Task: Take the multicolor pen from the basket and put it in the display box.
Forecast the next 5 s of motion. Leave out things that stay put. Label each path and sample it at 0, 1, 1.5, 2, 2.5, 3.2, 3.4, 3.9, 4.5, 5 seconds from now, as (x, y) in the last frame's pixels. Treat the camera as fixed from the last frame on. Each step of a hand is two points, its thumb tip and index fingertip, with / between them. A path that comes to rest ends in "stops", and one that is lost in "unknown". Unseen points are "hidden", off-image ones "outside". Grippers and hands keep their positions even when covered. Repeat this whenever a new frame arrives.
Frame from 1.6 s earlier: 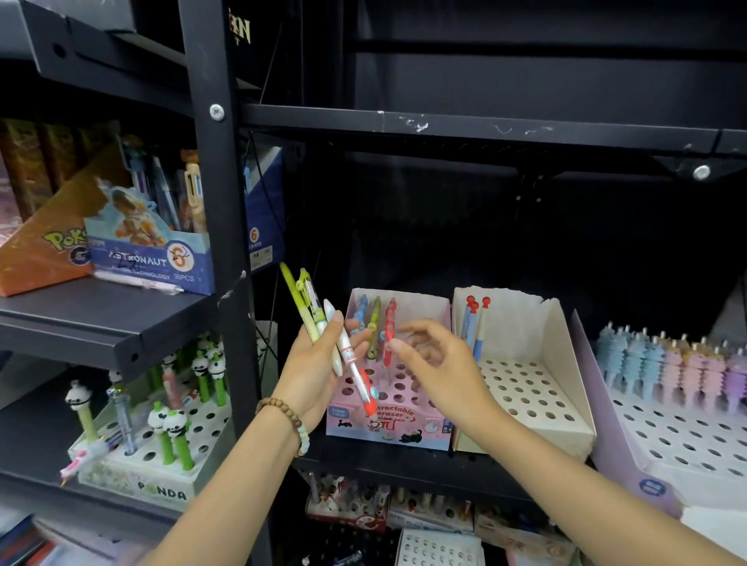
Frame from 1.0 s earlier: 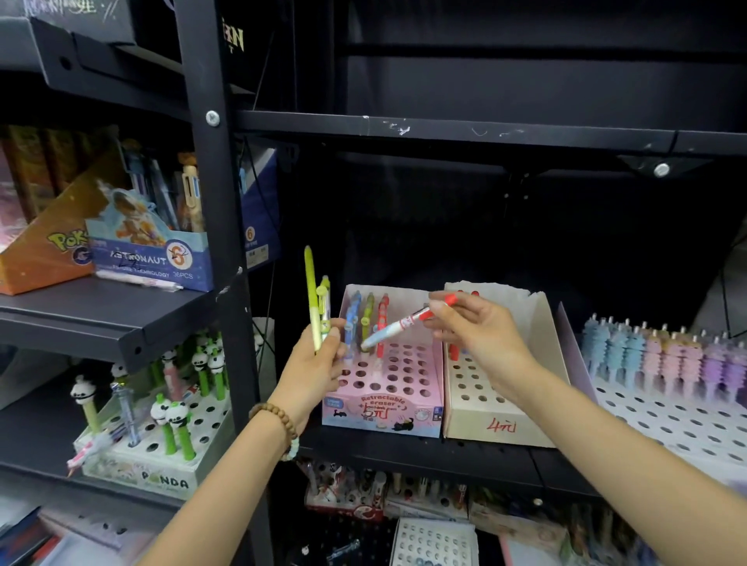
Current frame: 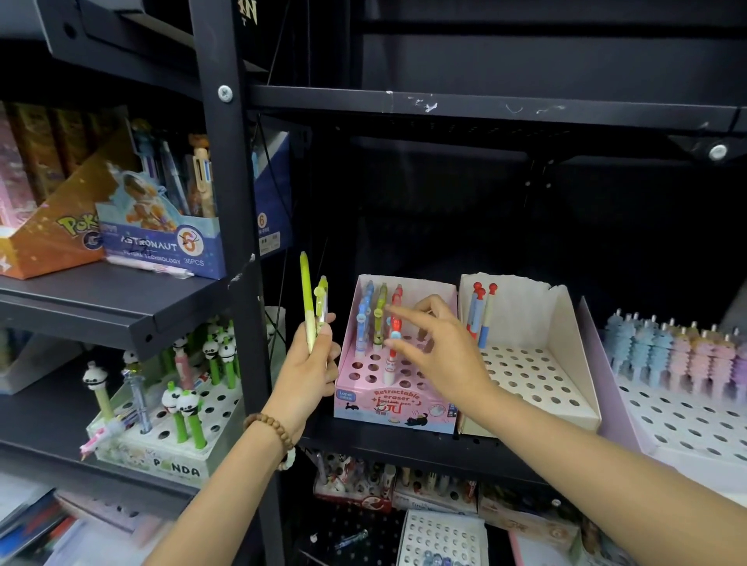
green and white pen: (321, 303) (393, 292) (380, 317) (378, 328) stops
lime green ball-top pen: (308, 301) (319, 287) (323, 289) (330, 295) (367, 272) (532, 294) (519, 301) (518, 303) (518, 299) (522, 307)
left hand: (328, 321)/(342, 312) (316, 311)/(339, 310) (317, 311)/(341, 311) (325, 315)/(328, 324) (364, 282)/(374, 280) (500, 332)/(475, 289) (495, 339)/(479, 298) (494, 344)/(471, 296) (497, 347)/(470, 297) (496, 354)/(472, 298)
right hand: (386, 337)/(385, 298) (401, 254)/(398, 242) (379, 289)/(376, 278) (388, 271)/(379, 267) (381, 253)/(366, 249) (553, 250)/(550, 252) (532, 259)/(530, 259) (538, 258)/(536, 258) (530, 255)/(529, 253) (501, 325)/(495, 333)

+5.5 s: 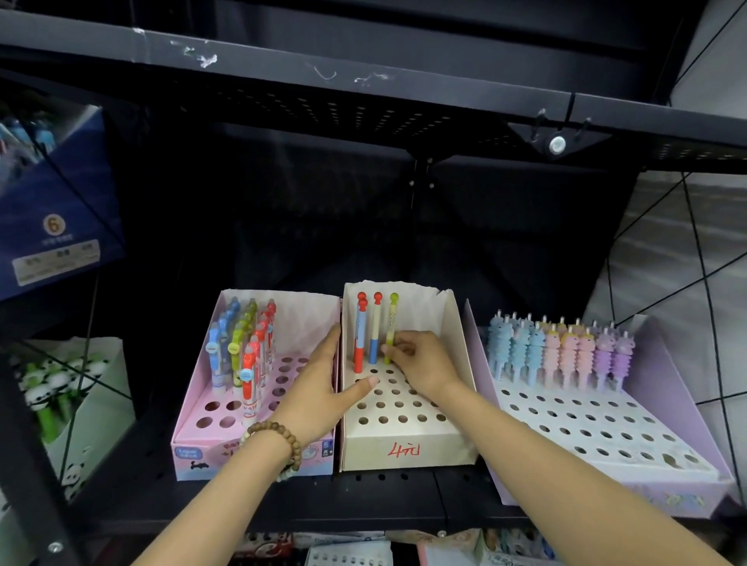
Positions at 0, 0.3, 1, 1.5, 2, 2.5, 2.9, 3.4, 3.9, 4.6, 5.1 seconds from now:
bunch of mixed-color pens: hidden hidden hidden hidden outside outside outside outside (212, 436) (173, 393) (173, 384)
red and white pen: hidden hidden hidden hidden outside outside outside outside (374, 383) (306, 306) (293, 309)
blue and red pen: hidden hidden hidden hidden hidden hidden hidden outside (241, 411) (197, 365) (196, 356)
left hand: (379, 374)/(353, 313) (403, 377)/(370, 309) outside outside outside outside outside outside (247, 399)/(261, 395) (197, 353)/(208, 348) (200, 344)/(211, 338)
right hand: (383, 344)/(377, 342) (415, 358)/(409, 334) outside outside outside outside outside outside (362, 366)/(349, 358) (309, 294)/(311, 285) (293, 301)/(294, 294)

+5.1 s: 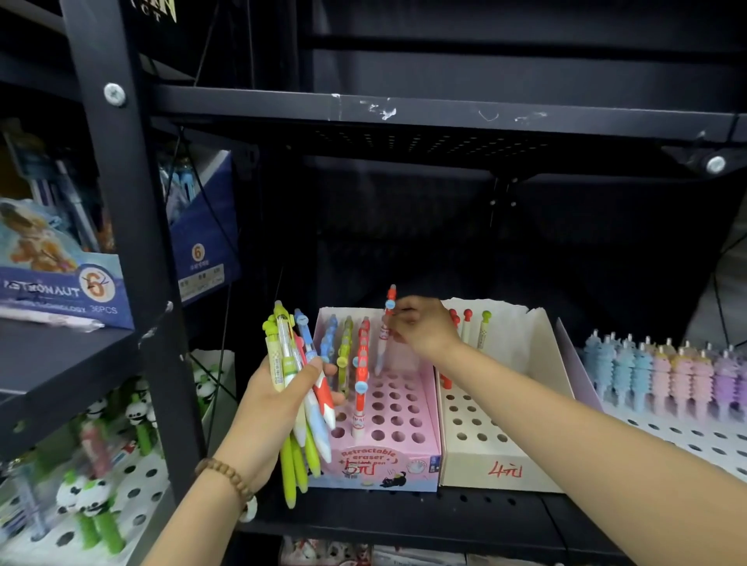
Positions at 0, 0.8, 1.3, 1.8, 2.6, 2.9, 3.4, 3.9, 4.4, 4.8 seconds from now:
bunch of mixed-color pens: (295, 394) (334, 395) (260, 420) (266, 445) (303, 426) (281, 402) (280, 402) (281, 410) (338, 403) (401, 391)
red and white pen: (385, 327) (382, 335) (379, 343) (379, 343) (379, 343) (379, 343) (379, 343) hidden hidden hidden
blue and red pen: (315, 369) (368, 367) (365, 322) (320, 379) stops
pink, white and blue pen: (312, 399) (350, 400) (276, 421) (282, 441) (332, 417) (394, 337) (392, 335) (380, 349) stops
lime green ball-top pen: hidden hidden hidden hidden hidden hidden hidden (303, 398) (365, 392) (527, 320)
lime green ball-top pen: hidden hidden hidden hidden hidden hidden hidden (271, 429) (323, 421) (395, 406)
green and white pen: hidden (331, 344) hidden hidden (301, 387) (280, 368) (278, 371) (286, 381) (350, 371) (411, 362)
left hand: (319, 358)/(322, 353) (371, 365)/(378, 358) (279, 369)/(292, 376) (281, 394)/(282, 389) (336, 376)/(343, 372) (302, 345)/(311, 343) (292, 351)/(297, 348) (306, 358)/(314, 356) (366, 347)/(383, 345) (417, 336)/(438, 340)
right hand: (385, 319)/(385, 312) (381, 308)/(361, 319) (377, 270)/(376, 260) (317, 351)/(319, 334) (340, 346)/(330, 322) (408, 278)/(409, 258) (395, 300)/(400, 284) (384, 324)/(378, 309) (370, 314)/(366, 300) (551, 276)/(551, 264)

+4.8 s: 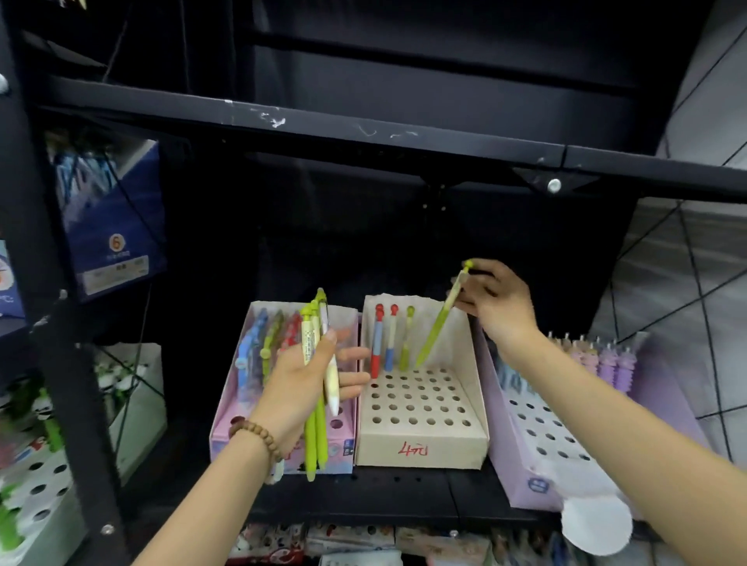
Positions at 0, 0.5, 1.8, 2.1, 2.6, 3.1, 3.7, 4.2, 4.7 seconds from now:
bunch of mixed-color pens: (316, 379) (316, 384) (349, 401) (329, 397) (315, 392) (316, 393) (328, 395) hidden hidden
lime green ball-top pen: (442, 315) (410, 337) hidden (404, 345) (404, 345) (404, 345) hidden hidden hidden
lime green ball-top pen: hidden (323, 392) (349, 397) (419, 282) (423, 334) (416, 336) (407, 354) stops
lime green ball-top pen: (309, 393) (308, 395) (335, 409) (310, 418) (306, 410) (309, 407) (319, 412) (403, 338) (429, 351)
green and white pen: (327, 352) (329, 353) (378, 377) (360, 370) (336, 354) (335, 352) (349, 353) (355, 338) (341, 362)
left hand: (334, 328)/(354, 332) (330, 334)/(345, 337) (392, 356)/(398, 374) (366, 364)/(383, 374) (336, 350)/(353, 354) (336, 345)/(351, 346) (354, 348)/(370, 348) (366, 349)/(373, 359) (345, 356)/(356, 347)
right hand: (461, 275)/(463, 264) (416, 310)/(415, 302) (373, 338)/(367, 333) (457, 248)/(452, 245) (436, 292)/(434, 292) (413, 309)/(426, 295) (408, 323)/(419, 319) (433, 301)/(419, 304) (441, 316)/(436, 321)

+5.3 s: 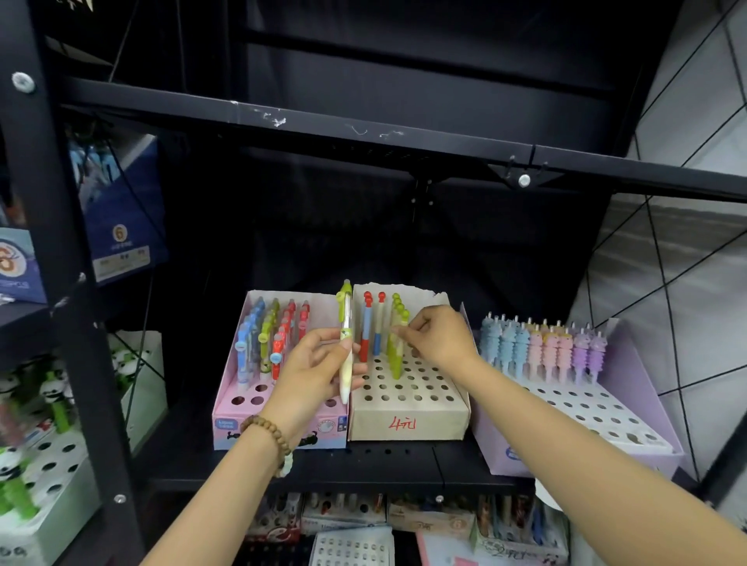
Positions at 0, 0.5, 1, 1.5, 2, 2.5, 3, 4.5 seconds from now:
green and white pen: (345, 341) (277, 329) (260, 342) (258, 355) stops
left hand: (349, 341)/(352, 332) (280, 352)/(276, 333) (237, 385)/(232, 355) (248, 390)/(233, 355) (257, 395)/(243, 344) outside outside outside
right hand: (393, 326)/(407, 333) (280, 292)/(274, 289) (255, 307)/(261, 301) (241, 337)/(253, 336) (310, 314)/(310, 299) outside outside outside

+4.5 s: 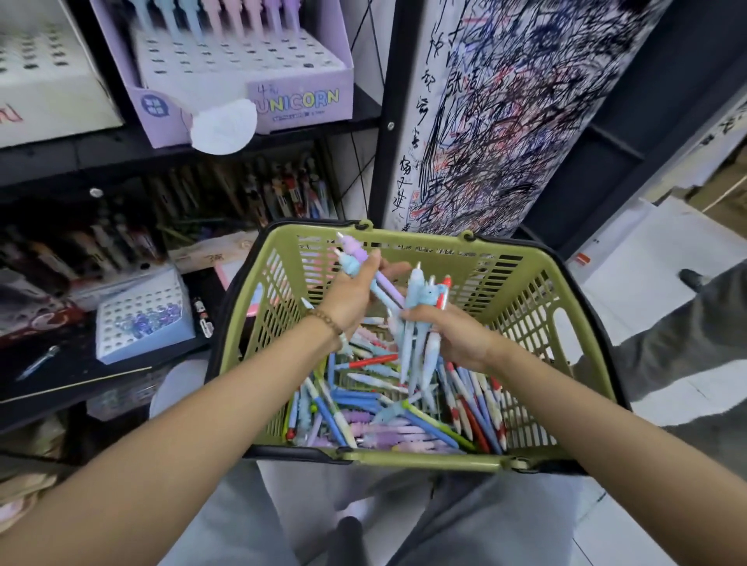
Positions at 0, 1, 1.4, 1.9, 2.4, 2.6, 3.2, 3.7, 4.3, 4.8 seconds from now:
bunch of pastel unicorn pens: (373, 280) (335, 303) (344, 288) (128, 187) outside outside outside outside outside outside
red and white pen: (438, 321) (412, 294) (385, 258) (326, 186) outside outside outside outside outside outside
left hand: (379, 251)/(388, 266) (351, 275)/(357, 299) (367, 273)/(373, 273) (143, 138)/(184, 180) outside outside outside outside outside outside
right hand: (397, 315)/(390, 314) (380, 259)/(365, 283) (356, 243)/(351, 261) (273, 130)/(272, 164) outside outside outside outside outside outside

